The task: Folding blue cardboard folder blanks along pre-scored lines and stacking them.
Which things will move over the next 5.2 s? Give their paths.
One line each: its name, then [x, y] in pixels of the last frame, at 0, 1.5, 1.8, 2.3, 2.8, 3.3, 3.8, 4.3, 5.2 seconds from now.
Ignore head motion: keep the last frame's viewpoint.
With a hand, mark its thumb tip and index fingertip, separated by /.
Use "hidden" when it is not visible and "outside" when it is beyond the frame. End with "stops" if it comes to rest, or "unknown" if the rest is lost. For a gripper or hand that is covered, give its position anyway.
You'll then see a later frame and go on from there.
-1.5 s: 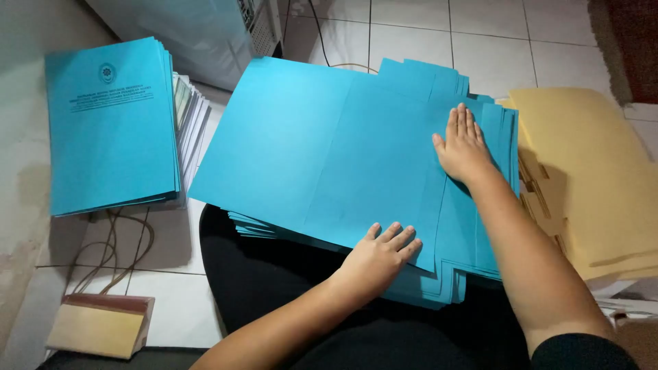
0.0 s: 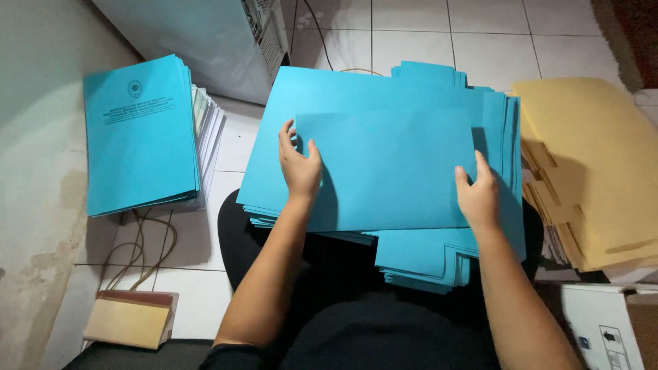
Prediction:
left hand: [311, 144]/[291, 121] [359, 152]/[343, 126] [362, 152]/[342, 126] [355, 151]/[348, 126] [316, 139]/[297, 118] [333, 165]/[309, 143] [370, 150]/[367, 125] [351, 187]/[326, 161] [358, 142]/[352, 116]
right hand: [457, 169]/[477, 152] [432, 191]/[449, 162] [431, 178]/[449, 149] [359, 147]/[357, 120] [428, 138]/[447, 113] [429, 140]/[447, 114] [375, 148]/[377, 121] [416, 170]/[440, 142] [368, 140]/[377, 110]

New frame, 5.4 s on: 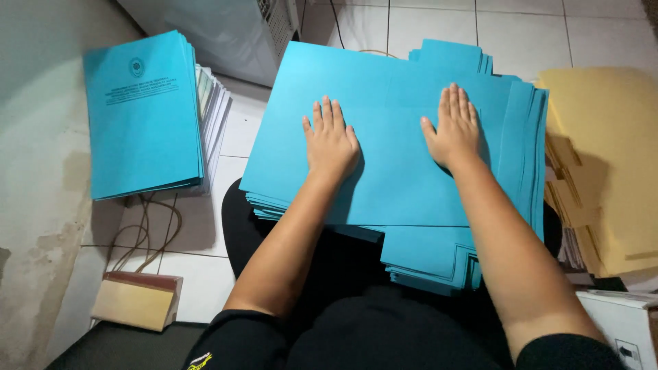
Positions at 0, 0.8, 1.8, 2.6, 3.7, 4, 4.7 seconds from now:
blue cardboard folder: [396, 165] [398, 158] [398, 163] [402, 167] [396, 167] [391, 166] [387, 185]
left hand: [350, 130]/[336, 105] [325, 131]/[308, 106] [372, 203]/[353, 169] [391, 183]/[367, 149] [415, 140]/[413, 112] [355, 126]/[340, 114] [325, 243]/[341, 217]
right hand: [423, 120]/[446, 92] [456, 153]/[490, 128] [447, 212]/[481, 182] [370, 143]/[370, 110] [444, 218]/[467, 186] [444, 218]/[459, 182] [466, 216]/[470, 186]

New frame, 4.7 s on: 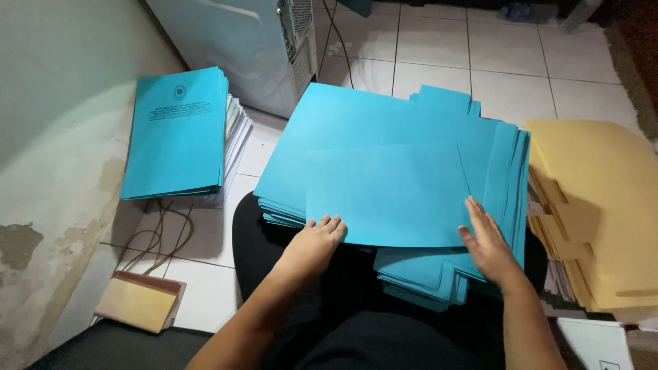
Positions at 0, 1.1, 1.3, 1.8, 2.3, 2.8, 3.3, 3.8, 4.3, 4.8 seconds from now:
blue cardboard folder: [389, 195] [247, 122] [169, 118] [175, 133] [191, 130] stops
blue cardboard folder: [393, 128] [393, 128] [393, 128] [393, 128] [390, 173] [387, 163] [398, 163] stops
left hand: [329, 245]/[346, 221] [237, 194]/[234, 200] [185, 183]/[180, 181] [180, 189]/[178, 196] [277, 165]/[259, 153] [263, 189]/[257, 193] [398, 281]/[395, 274] [387, 271]/[403, 226] [382, 270]/[402, 225] [380, 271]/[401, 227]
right hand: [460, 228]/[465, 201] [359, 189]/[366, 169] [355, 195]/[355, 186] [356, 195]/[354, 185] [375, 218]/[373, 201] [410, 288]/[406, 236] [427, 289]/[423, 239] [426, 286]/[428, 235] [425, 288]/[424, 238] [418, 290]/[419, 246]

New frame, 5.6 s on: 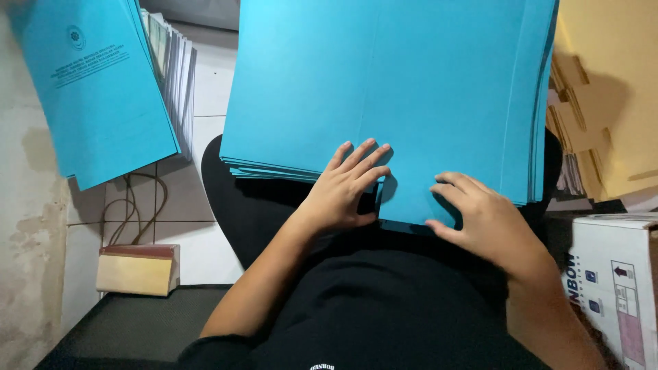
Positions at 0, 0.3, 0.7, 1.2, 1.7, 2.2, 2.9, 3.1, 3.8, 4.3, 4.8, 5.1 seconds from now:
blue cardboard folder: [377, 84] [375, 82] [374, 84] [374, 88] [369, 88] [367, 86] [307, 98] [299, 97] [288, 100] stops
left hand: [371, 218]/[392, 168] [374, 219]/[392, 169] [387, 245]/[392, 155] [395, 183]/[400, 160] [398, 189]/[394, 157] [381, 176]/[398, 157] [348, 180]/[371, 154] [369, 186]/[387, 157] stops
right hand: [435, 224]/[433, 189] [434, 217]/[431, 188] [454, 163]/[459, 163] [430, 174]/[449, 135] [436, 158]/[462, 121] [415, 172]/[431, 129] [459, 165]/[469, 128] [430, 190]/[442, 136] [395, 144]/[403, 104] [397, 55]/[411, 15] [394, 126]/[402, 85] [395, 135]/[404, 94]

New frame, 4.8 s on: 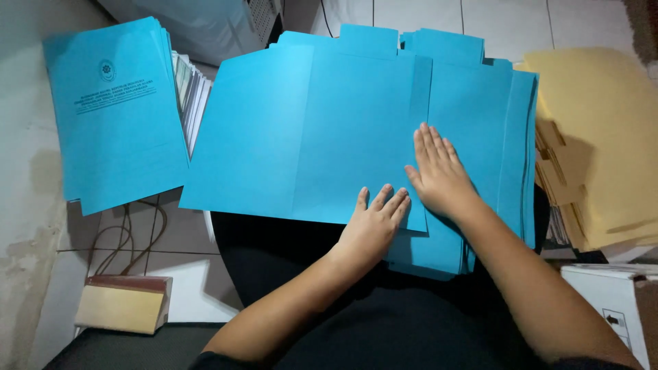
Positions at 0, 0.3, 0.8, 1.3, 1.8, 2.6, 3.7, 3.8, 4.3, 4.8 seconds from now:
blue cardboard folder: [314, 138] [313, 136] [311, 133] [341, 144] [423, 176] [393, 156] [390, 155] [395, 156] [399, 157] [393, 155]
left hand: [388, 224]/[409, 196] [389, 224]/[409, 197] [390, 226]/[406, 195] [394, 220]/[433, 216] [335, 195]/[340, 171] [384, 132]/[372, 103] [374, 130]/[349, 99] [375, 130]/[350, 101] [355, 128]/[338, 98] [366, 156]/[347, 125]
right hand: [409, 168]/[418, 133] [410, 176]/[419, 141] [412, 97]/[425, 67] [516, 150]/[495, 132] [551, 161]/[558, 153] [388, 182]/[400, 145] [461, 164]/[477, 130] [454, 139]/[476, 107] [395, 119]/[402, 83] [441, 169]/[459, 135]

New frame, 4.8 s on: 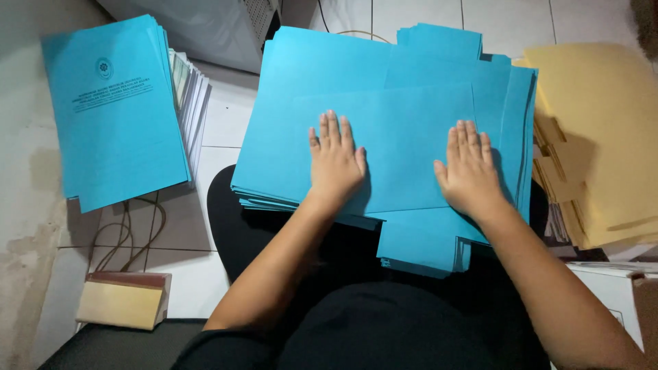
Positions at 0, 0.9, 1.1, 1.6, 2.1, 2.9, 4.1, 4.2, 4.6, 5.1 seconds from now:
left hand: [362, 150]/[343, 119] [335, 112]/[318, 87] [321, 129]/[303, 102] [356, 137]/[338, 107] [325, 116]/[312, 91] [335, 112]/[327, 86] [350, 116]/[338, 90] [377, 132]/[372, 103] [321, 121]/[311, 96] [364, 156]/[354, 125]
right hand: [436, 164]/[454, 131] [417, 97]/[435, 66] [449, 125]/[468, 96] [410, 141]/[422, 105] [433, 115]/[451, 84] [405, 114]/[423, 82] [404, 156]/[416, 120] [382, 154]/[383, 116] [434, 133]/[452, 103] [370, 164]/[378, 126]

